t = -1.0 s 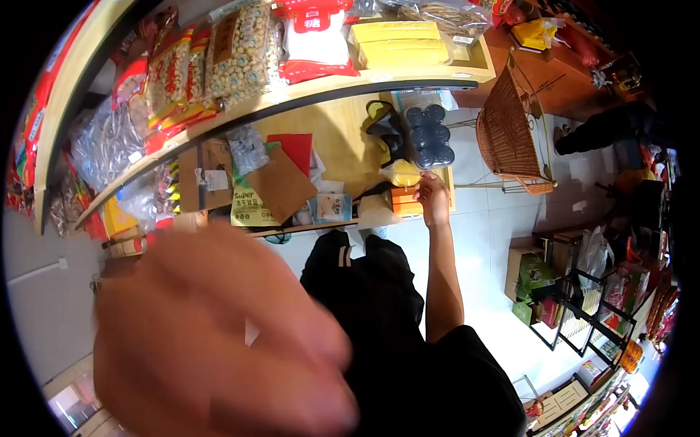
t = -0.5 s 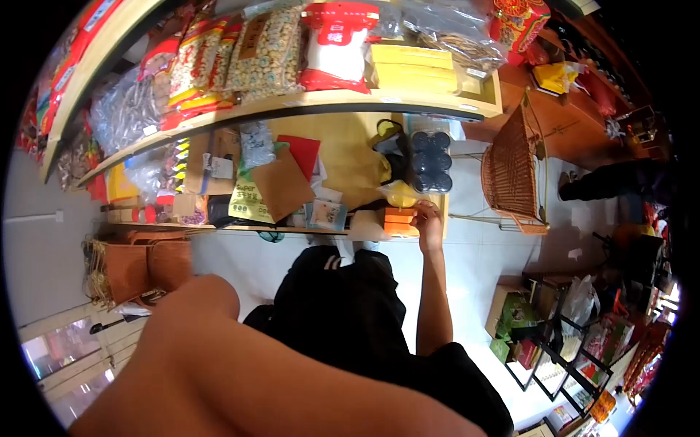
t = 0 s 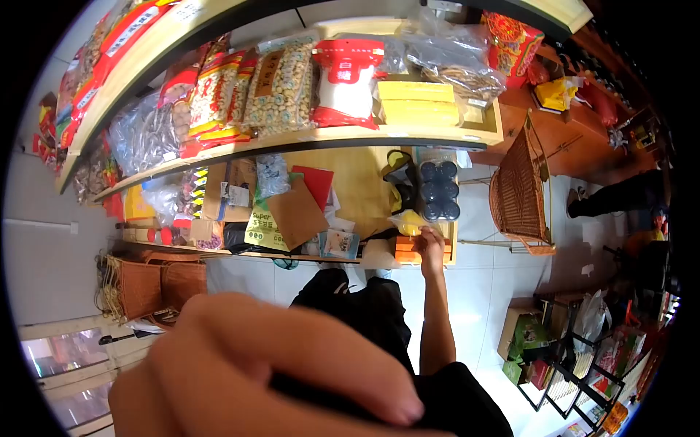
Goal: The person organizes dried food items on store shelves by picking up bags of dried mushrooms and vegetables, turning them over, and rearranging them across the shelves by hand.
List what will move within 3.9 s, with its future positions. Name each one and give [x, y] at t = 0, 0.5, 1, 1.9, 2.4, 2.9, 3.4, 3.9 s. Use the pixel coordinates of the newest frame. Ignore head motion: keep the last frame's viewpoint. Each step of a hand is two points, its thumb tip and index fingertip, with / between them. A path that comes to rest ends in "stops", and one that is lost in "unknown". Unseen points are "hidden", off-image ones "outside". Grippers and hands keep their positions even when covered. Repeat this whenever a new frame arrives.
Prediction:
left hand: outside/[302, 427] [251, 182]/[249, 163] [231, 208]/[236, 194] [247, 232]/[251, 221] [283, 247]/[284, 237] [231, 243]/[239, 234] [233, 219]/[240, 207] [244, 182]/[244, 160]
right hand: [425, 230]/[421, 228] [378, 204]/[373, 201] [256, 172]/[253, 170] [286, 238]/[284, 225] [329, 238]/[329, 227] [268, 244]/[274, 234] [282, 238]/[283, 230] [320, 235]/[316, 226]

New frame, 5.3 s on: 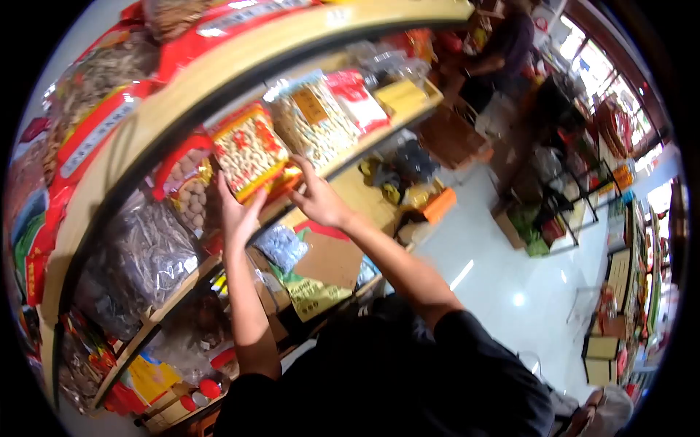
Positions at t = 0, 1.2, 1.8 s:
red and yellow bag of white seeds: [249, 151] [285, 187] [338, 260]
left hand: [262, 188]/[223, 170] [293, 239]/[267, 220] [339, 283]/[323, 262]
right hand: [293, 193]/[294, 159] [322, 225]/[318, 199] [359, 283]/[359, 260]

